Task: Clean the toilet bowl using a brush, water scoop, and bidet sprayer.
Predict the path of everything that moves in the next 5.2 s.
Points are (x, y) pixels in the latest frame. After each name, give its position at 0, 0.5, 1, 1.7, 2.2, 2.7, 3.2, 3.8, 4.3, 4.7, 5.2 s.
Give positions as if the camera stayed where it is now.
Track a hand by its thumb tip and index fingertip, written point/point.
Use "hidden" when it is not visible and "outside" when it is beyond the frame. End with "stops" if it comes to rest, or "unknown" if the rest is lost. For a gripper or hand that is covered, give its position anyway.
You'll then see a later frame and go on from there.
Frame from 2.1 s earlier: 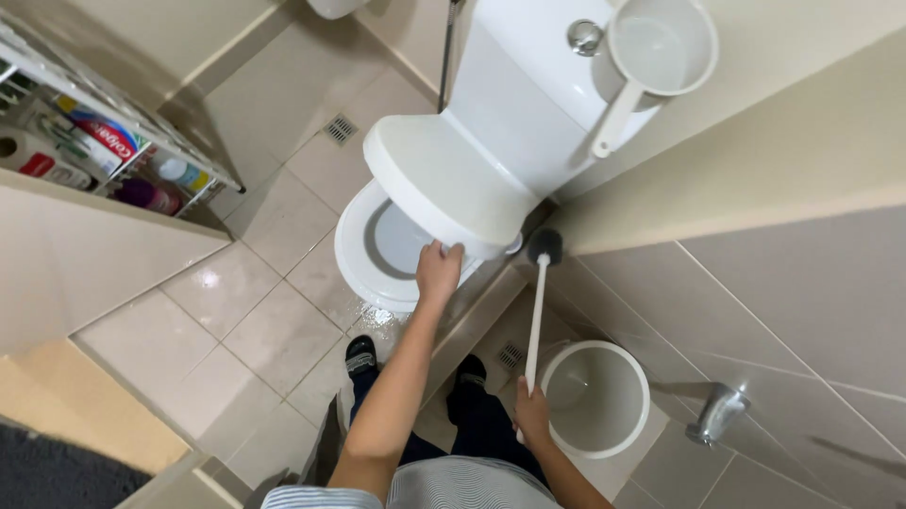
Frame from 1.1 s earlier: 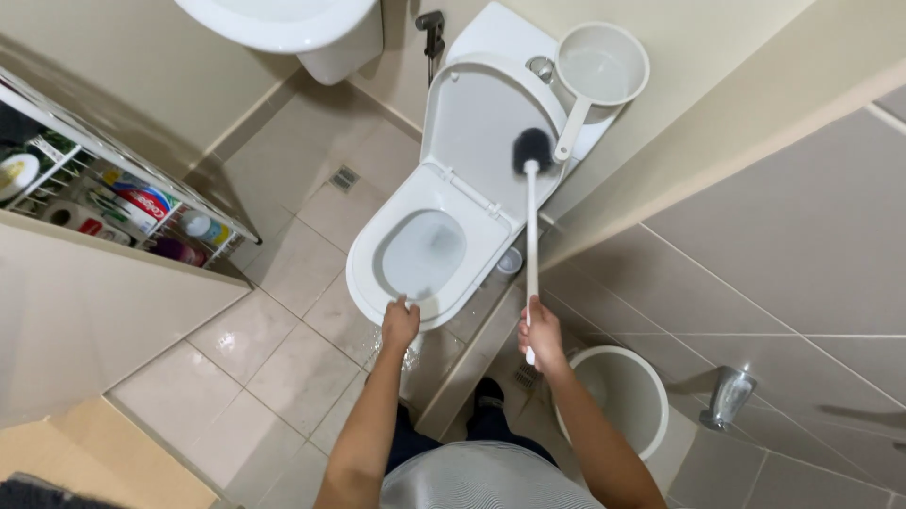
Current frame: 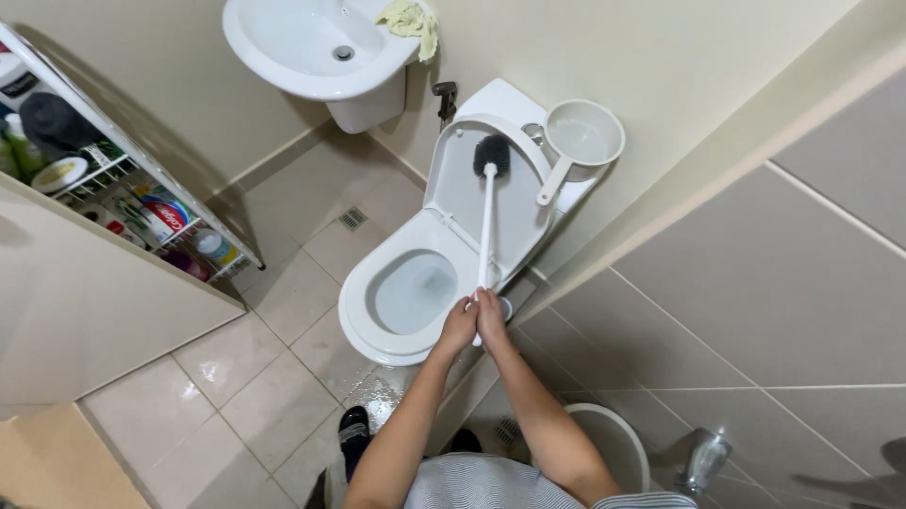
white toilet brush with black bristles: (487, 229) (452, 219) (417, 213) (435, 210) (473, 237) (489, 269) (475, 246) (472, 243) (487, 271) (474, 291) (484, 269)
left hand: (474, 299)/(475, 298) (445, 281)/(445, 286) (403, 242)/(411, 257) (426, 249)/(434, 262) (456, 295)/(456, 312) (462, 328)/(461, 341) (451, 317)/(448, 322) (445, 286)/(448, 309) (464, 331)/(456, 344) (466, 323)/(464, 346) (466, 322)/(457, 335)
right hand: (482, 288)/(473, 296) (493, 297)/(486, 300) (480, 300)/(474, 312) (486, 303)/(484, 313) (482, 311)/(484, 318) (483, 321)/(486, 329) (488, 318)/(493, 319) (490, 319)/(494, 323) (493, 336)/(501, 336) stops

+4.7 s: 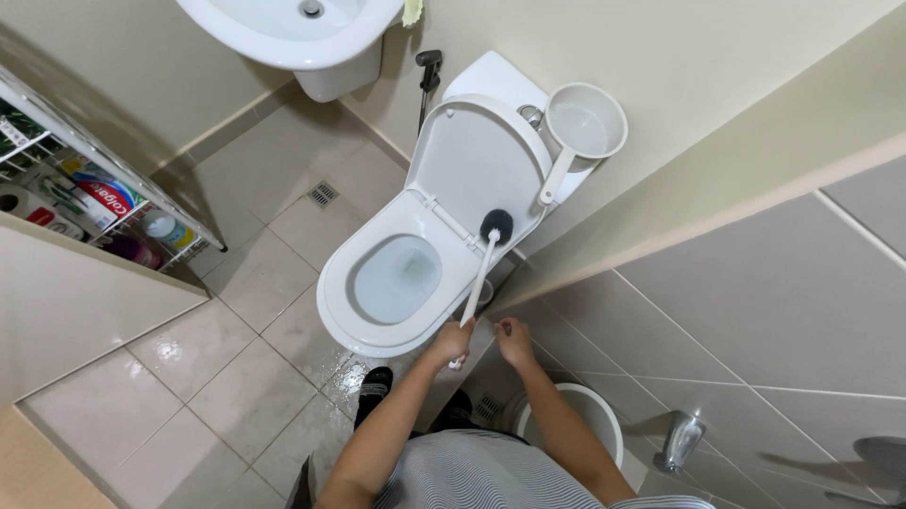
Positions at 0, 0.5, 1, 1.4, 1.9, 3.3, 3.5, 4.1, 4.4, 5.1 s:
white toilet brush with black bristles: (478, 283) (491, 262) (475, 227) (455, 250) (424, 223) (470, 282) (471, 274) (505, 270) (506, 268) (502, 284)
left hand: (471, 317)/(470, 341) (475, 321)/(464, 332) (469, 299)/(464, 307) (458, 279)/(459, 301) (431, 255)/(435, 273) (479, 326)/(474, 329) (488, 338)/(472, 325) (431, 315)/(427, 314) (427, 312)/(424, 311) (428, 320)/(426, 319)
right hand: (496, 323)/(501, 322) (494, 324)/(501, 323) (495, 323)/(502, 321) (493, 318)/(498, 318) (493, 317)/(498, 317) (473, 315)/(463, 320) (471, 317)/(463, 317) (519, 293)/(519, 300) (532, 289)/(524, 296) (515, 310)/(514, 311)

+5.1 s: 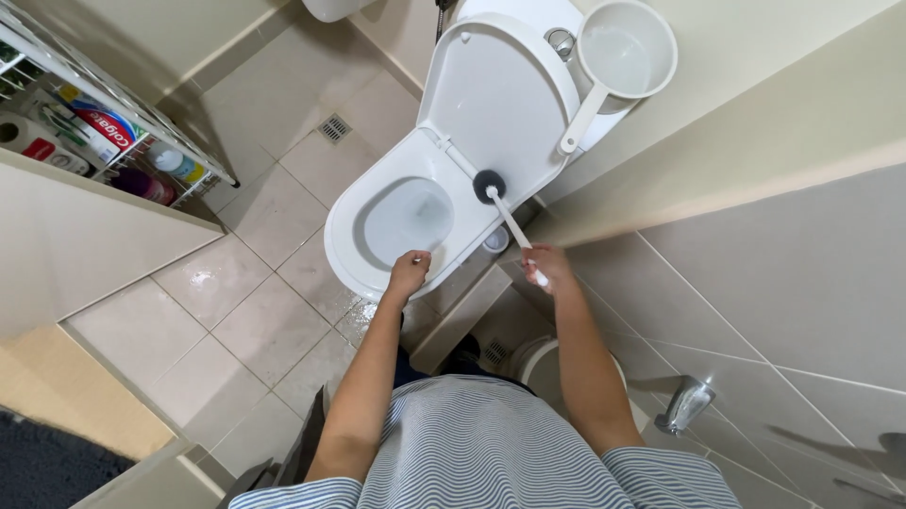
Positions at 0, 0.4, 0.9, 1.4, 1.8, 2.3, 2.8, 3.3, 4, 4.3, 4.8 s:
white toilet brush with black bristles: (511, 223) (505, 231) (465, 178) (455, 151) (482, 142) (511, 180) (527, 236) (524, 249) (498, 238) (507, 244) (515, 245)
white plastic water scoop: (621, 59) (621, 59) (621, 59) (621, 59) (621, 59) (621, 59) (621, 59) (621, 59) (621, 59) (621, 59) (631, 26)
left hand: (430, 257)/(429, 257) (422, 263)/(422, 262) (398, 266)/(398, 265) (389, 260)/(389, 259) (404, 265)/(408, 257) (444, 265)/(447, 262) (461, 265)/(461, 263) (462, 266)/(463, 262) (496, 194)/(497, 200) (554, 120)/(546, 126) (581, 106)/(572, 124)
right hand: (523, 252)/(522, 253) (518, 286)/(526, 265) (472, 200)/(478, 194) (468, 179)/(470, 176) (500, 201)/(504, 186) (532, 242)/(538, 221) (543, 284)/(549, 265) (531, 308)/(543, 288) (506, 277)/(504, 271) (508, 266)/(507, 264) (513, 269)/(512, 269)

